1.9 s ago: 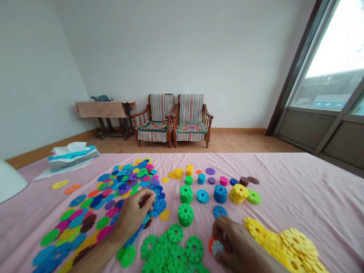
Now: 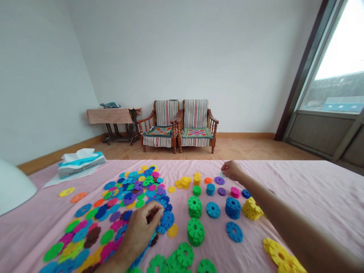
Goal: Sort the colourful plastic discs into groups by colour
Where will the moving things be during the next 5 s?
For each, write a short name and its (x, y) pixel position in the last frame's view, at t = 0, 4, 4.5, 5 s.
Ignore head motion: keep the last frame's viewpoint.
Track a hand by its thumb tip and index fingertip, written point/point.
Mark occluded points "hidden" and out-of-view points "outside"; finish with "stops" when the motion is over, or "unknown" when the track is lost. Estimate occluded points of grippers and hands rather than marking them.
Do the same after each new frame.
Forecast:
purple disc: hidden (144, 201) (193, 238) (214, 266)
left hand: (164, 210)/(164, 216) (147, 205)/(150, 195) (191, 250)/(197, 222) outside/(207, 235)

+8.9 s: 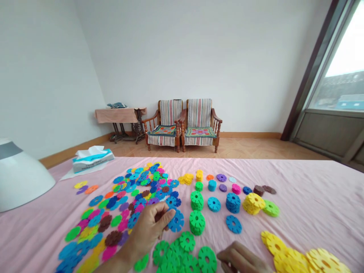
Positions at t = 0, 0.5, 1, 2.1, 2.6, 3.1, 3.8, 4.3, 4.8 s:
dark blue disc: (176, 221) (184, 246) (183, 249) (198, 241) (198, 242) (190, 237) (179, 221) (194, 239) (199, 239)
blue disc: hidden (192, 252) (195, 249) (200, 240) (199, 242) (202, 240) (213, 201) (196, 238) (202, 233)
left hand: (176, 210)/(165, 224) (192, 235)/(173, 246) (189, 227)/(175, 246) (194, 235)/(192, 261) (198, 243)/(190, 263) (187, 227)/(185, 244) (179, 215)/(174, 234) (189, 228)/(190, 256) unknown

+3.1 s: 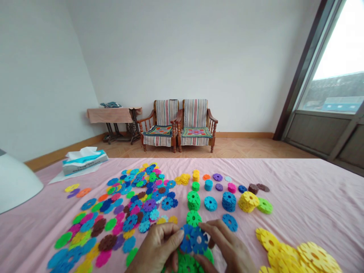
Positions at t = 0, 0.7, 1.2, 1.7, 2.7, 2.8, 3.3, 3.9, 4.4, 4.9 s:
dark blue disc: (187, 238) (176, 222) (191, 240) (196, 240) (199, 234) stops
blue disc: (199, 240) (209, 201) (193, 239) (199, 233) (208, 224) (209, 222) (224, 242) (224, 242) (224, 242) (226, 246)
left hand: (185, 228)/(182, 246) (176, 216)/(171, 236) (186, 229)/(187, 257) unknown
right hand: (200, 255)/(198, 227) (210, 207)/(209, 198) (196, 253)/(191, 227) (206, 235)/(201, 225) (213, 228)/(205, 227) (214, 225)/(207, 227) (238, 230)/(234, 233) (239, 252)/(231, 244) (233, 252)/(224, 240) (231, 246)/(224, 242)

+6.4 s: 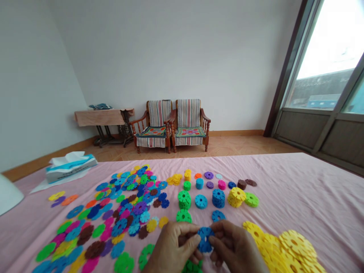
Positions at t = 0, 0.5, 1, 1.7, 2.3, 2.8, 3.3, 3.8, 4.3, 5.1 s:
blue disc: (218, 217) (218, 217) (218, 217) (218, 217) (218, 217) (218, 217) (218, 217) (218, 217) (220, 219) (219, 192)
dark blue disc: (189, 233) (189, 233) (189, 233) (189, 233) (188, 233) (202, 228) (228, 238) (228, 242) stops
blue disc: (205, 239) (203, 241) (202, 230) (201, 219) stops
blue disc: (204, 239) (203, 241) (202, 231) (201, 220) hidden hidden hidden hidden hidden hidden
left hand: (207, 238)/(210, 239) (203, 241)/(198, 216) (199, 243)/(195, 223) (156, 211)/(155, 205) (154, 209)/(153, 206) (155, 211)/(154, 207) (156, 210)/(155, 208) (157, 211)/(157, 209) stops
right hand: (208, 235)/(207, 238) (208, 252)/(200, 227) unknown

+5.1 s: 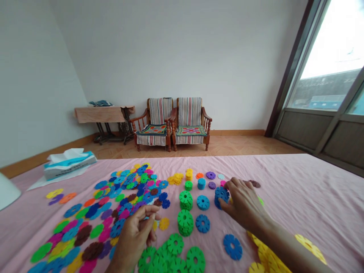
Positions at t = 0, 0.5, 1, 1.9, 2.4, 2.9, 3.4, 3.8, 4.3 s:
blue disc: (222, 193) (228, 178) (221, 194) stops
right hand: (223, 197)/(225, 194) (226, 182)/(231, 180) (223, 196)/(224, 193) (254, 205)/(229, 196) (251, 202)/(227, 193) (248, 202)/(225, 191) (245, 208)/(230, 193) (253, 270)/(230, 246) (243, 260)/(227, 233)

